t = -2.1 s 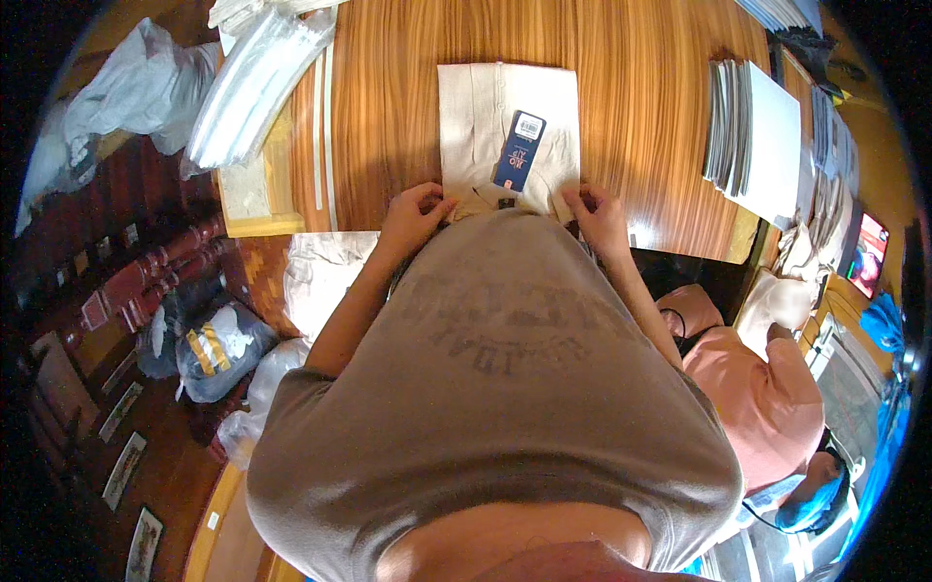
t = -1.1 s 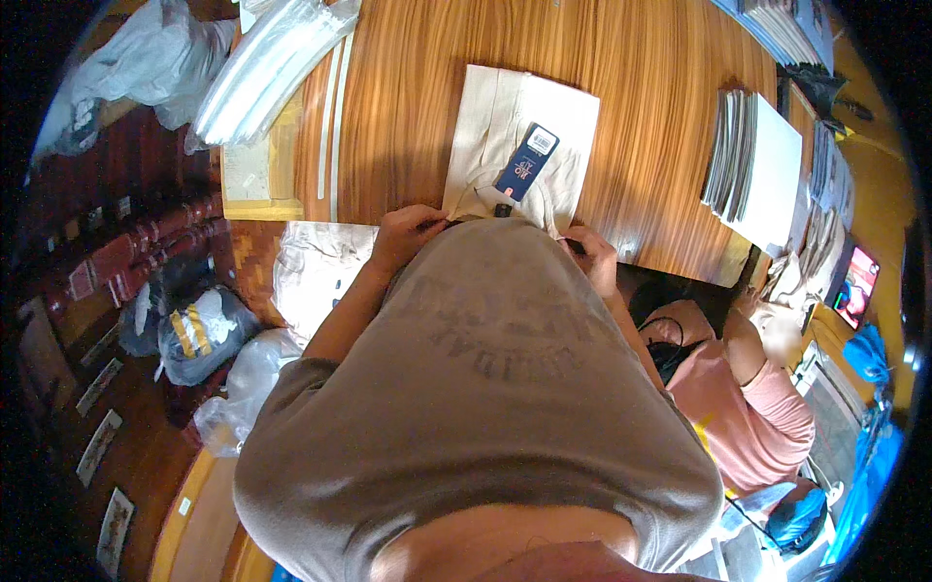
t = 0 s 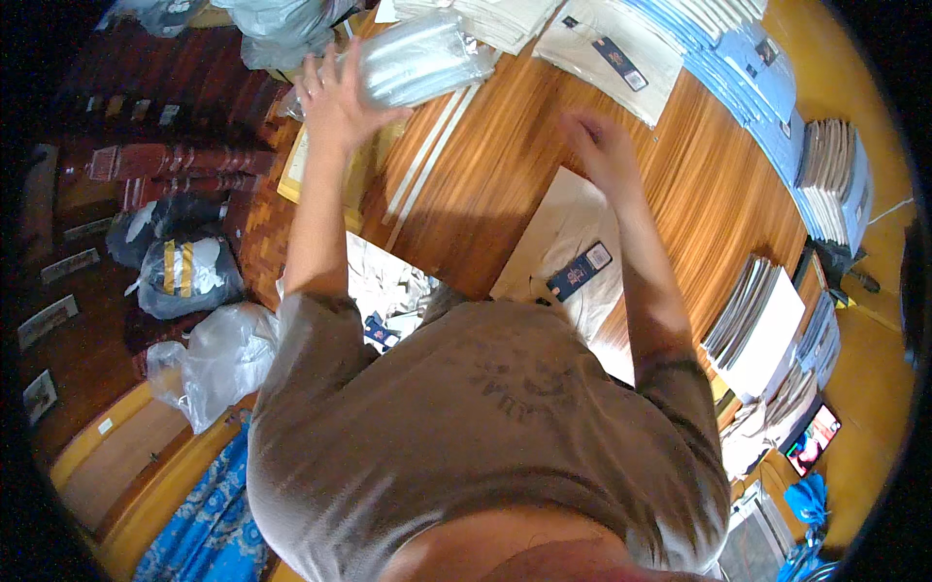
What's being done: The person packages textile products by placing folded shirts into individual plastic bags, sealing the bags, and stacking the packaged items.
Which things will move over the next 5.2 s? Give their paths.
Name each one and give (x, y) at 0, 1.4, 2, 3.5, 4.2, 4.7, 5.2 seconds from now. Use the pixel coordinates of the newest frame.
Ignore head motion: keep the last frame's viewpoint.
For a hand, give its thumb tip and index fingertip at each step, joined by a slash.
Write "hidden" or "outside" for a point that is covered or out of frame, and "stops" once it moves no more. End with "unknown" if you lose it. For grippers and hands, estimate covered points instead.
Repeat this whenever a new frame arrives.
pack of clear plastic bags: (405, 64) (443, 169) (453, 182) (438, 176) (427, 173) (404, 145) (413, 141)
left hand: (399, 105)/(355, 40) (447, 145)/(426, 74) (491, 143)/(481, 108) (423, 192)/(379, 141) (458, 225)/(395, 133) (451, 204)/(460, 146) unknown
right hand: (569, 124)/(565, 120) (482, 117)/(506, 107) (525, 73)/(519, 58) (448, 255)/(479, 126) (428, 192)/(470, 111) (499, 180)/(505, 171) (477, 171)/(482, 172)

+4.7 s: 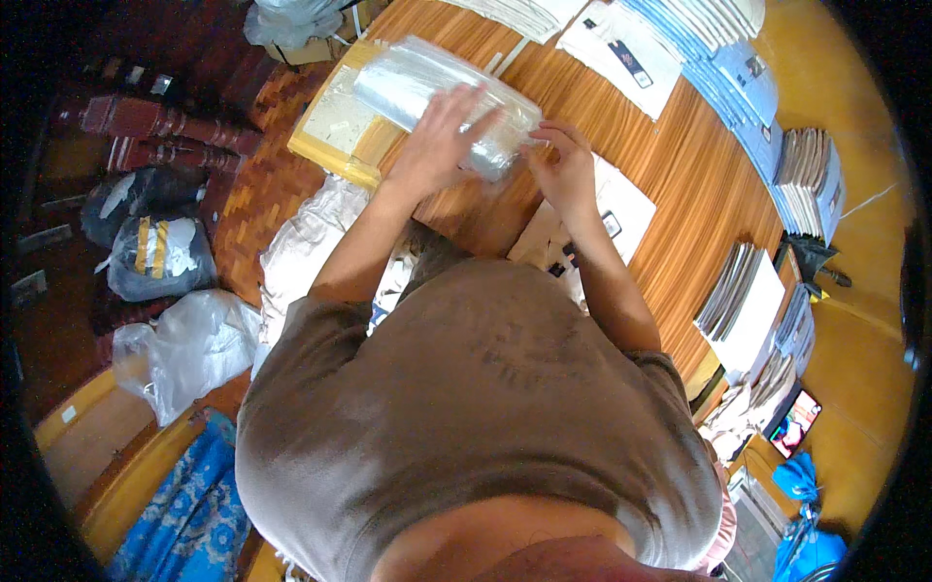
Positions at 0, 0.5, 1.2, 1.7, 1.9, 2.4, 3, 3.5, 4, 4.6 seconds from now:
pack of clear plastic bags: (441, 102) (446, 103) (447, 101) (450, 92) (450, 87) (452, 91) (457, 92) (458, 93) (461, 95) (472, 96)
right hand: (530, 145)/(536, 138) (507, 137)/(507, 142) (529, 127)/(521, 117) (535, 142)/(535, 137) (544, 139)/(547, 131) (527, 127)/(526, 124) (540, 128)/(535, 126) (565, 137)/(561, 137) (600, 152)/(598, 150) (622, 131)/(614, 134)

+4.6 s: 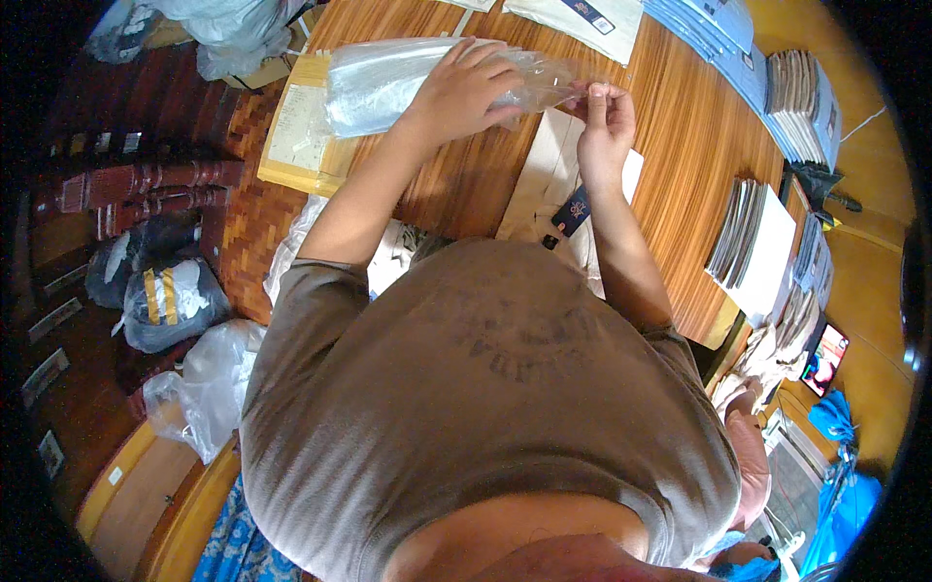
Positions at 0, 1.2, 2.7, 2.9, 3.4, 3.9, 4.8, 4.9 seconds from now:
pack of clear plastic bags: (422, 84) (406, 87) (445, 75) (446, 97) (439, 108) (440, 105) (433, 92) (427, 93)
left hand: (511, 111)/(522, 74) (483, 121)/(490, 69) (409, 81)/(412, 39) (411, 95)/(409, 39) (394, 112)/(426, 88) (429, 147)/(412, 118) (443, 79)/(431, 23) (442, 76)/(431, 31)
right hand: (588, 85)/(581, 90) (470, 100)/(469, 100) (391, 163)/(376, 117) (495, 108)/(496, 75) (490, 55)/(489, 35) (470, 56)/(475, 47) outside outside

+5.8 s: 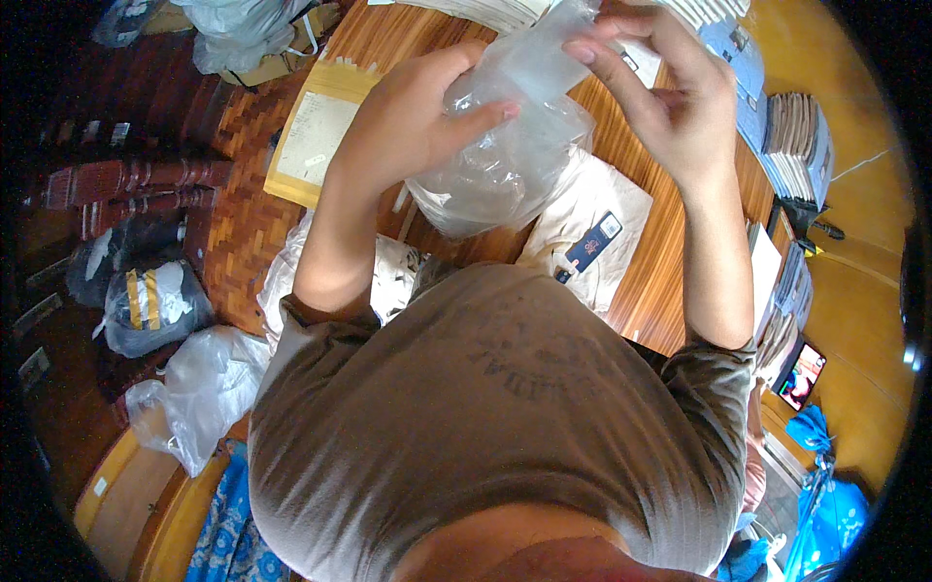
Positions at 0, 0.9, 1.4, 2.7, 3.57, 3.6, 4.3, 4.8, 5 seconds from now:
pack of clear plastic bags: (498, 145) (491, 156) (500, 153) (515, 143) (510, 149) (514, 148) (444, 49) (437, 79) (437, 79)
single clear plastic bag: hidden hidden hidden hidden (883, 234) (871, 258) (554, 157) (666, 180) (656, 144)
left hand: (515, 112)/(501, 69) (511, 130)/(509, 70) (522, 109)/(511, 72) (553, 100)/(546, 43) (500, 105)/(512, 30) (480, 94)/(491, 12) (415, 93)/(388, 41) (638, 211)/(632, 195) (636, 150)/(629, 148)
right hand: (582, 54)/(588, 32) (529, 98)/(530, 87) (571, 80)/(575, 65) (597, 50)/(585, 43) (806, 166)/(832, 158) (787, 172)/(815, 162) (607, 159)/(635, 120) (757, 170)/(756, 152) (667, 221)/(656, 186)

